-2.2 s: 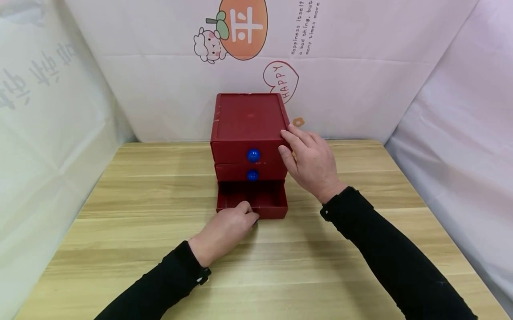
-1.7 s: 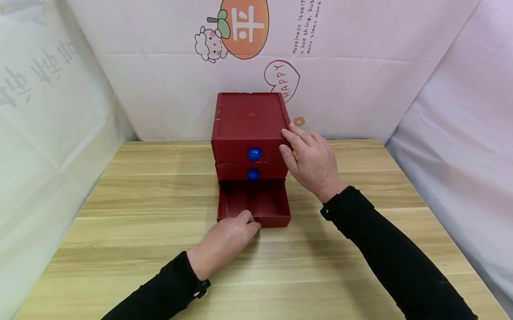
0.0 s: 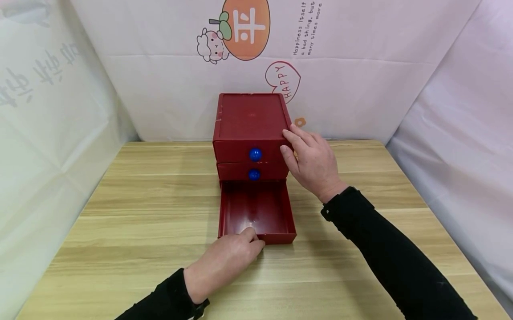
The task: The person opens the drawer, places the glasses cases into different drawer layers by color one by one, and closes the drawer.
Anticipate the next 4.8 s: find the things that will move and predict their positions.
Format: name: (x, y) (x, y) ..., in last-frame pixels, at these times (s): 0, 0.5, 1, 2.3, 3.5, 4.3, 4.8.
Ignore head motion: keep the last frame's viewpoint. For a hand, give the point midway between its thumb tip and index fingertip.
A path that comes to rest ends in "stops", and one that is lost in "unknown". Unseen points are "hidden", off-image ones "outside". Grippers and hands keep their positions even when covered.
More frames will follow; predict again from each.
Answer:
left hand: (260, 246) (260, 244) (260, 246) (214, 134) (231, 131) (232, 131) unknown

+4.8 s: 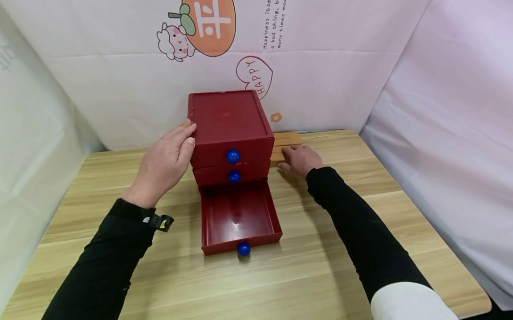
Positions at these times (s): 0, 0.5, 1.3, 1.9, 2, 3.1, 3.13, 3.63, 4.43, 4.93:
tan glasses case: (278, 156) (278, 155) (278, 157) (280, 161) (280, 162) (288, 168) (288, 169) (294, 185) (232, 204) (230, 201)
right hand: (286, 157) (286, 156) (288, 158) (292, 164) (292, 166) (307, 177) (307, 177) (308, 186) (251, 206) (244, 203)

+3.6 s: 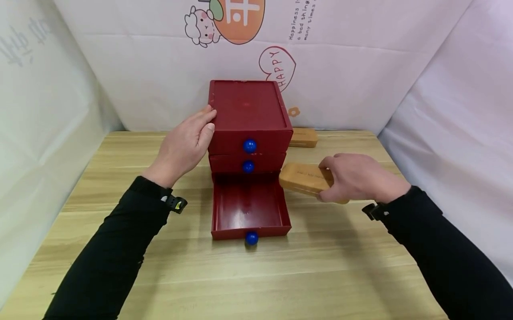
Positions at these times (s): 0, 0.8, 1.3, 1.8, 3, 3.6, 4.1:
tan glasses case: (313, 181) (249, 195) (245, 192) (243, 190) (242, 184) stops
right hand: (325, 184) (265, 198) (258, 195) (252, 191) (255, 183) stops

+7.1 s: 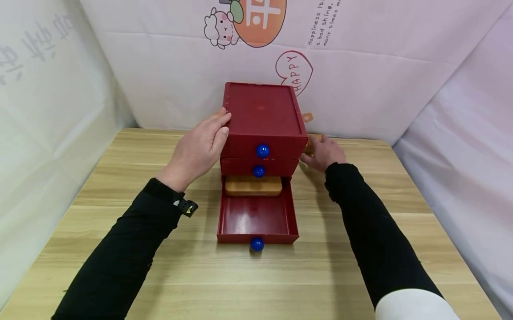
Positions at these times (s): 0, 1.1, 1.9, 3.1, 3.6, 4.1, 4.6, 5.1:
tan glasses case: (311, 144) (311, 143) (310, 144) (308, 147) (310, 143) (314, 140) (321, 146) (332, 163)
right hand: (308, 146) (306, 151) (308, 152) (312, 153) (320, 151) (323, 147) (333, 152) (345, 166)

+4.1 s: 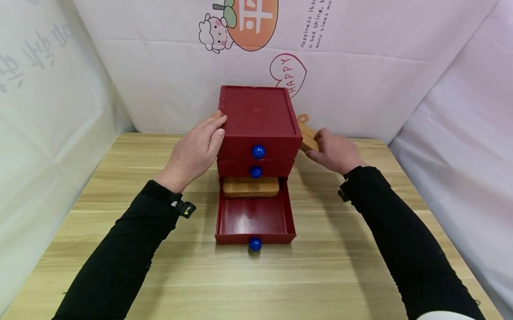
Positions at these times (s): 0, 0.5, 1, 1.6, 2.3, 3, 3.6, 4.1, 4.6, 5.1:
tan glasses case: (309, 140) (315, 146) (326, 161) (322, 185) (264, 200) (252, 205) (250, 205) (250, 204) (250, 203) (251, 200)
right hand: (318, 146) (328, 152) (339, 165) (337, 188) (282, 202) (264, 209) (265, 211) (266, 211) (266, 207) (263, 202)

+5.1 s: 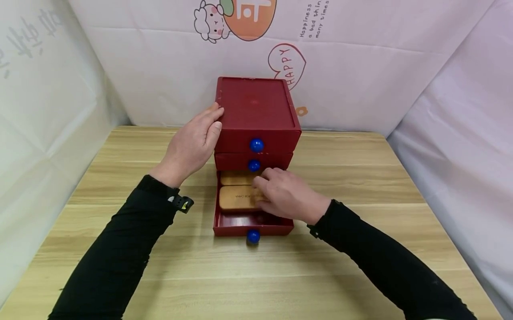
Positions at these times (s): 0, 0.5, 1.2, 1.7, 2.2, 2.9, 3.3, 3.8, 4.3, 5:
red plastic drawer with blue knob: (252, 214) (252, 214) (254, 216) (254, 216) (254, 207) (252, 191) (250, 186) (250, 182) (250, 179) (250, 177)
right hand: (262, 197) (241, 226) (257, 243) (259, 242) (257, 231) (257, 210) (257, 203) (256, 194) (257, 187) (255, 185)

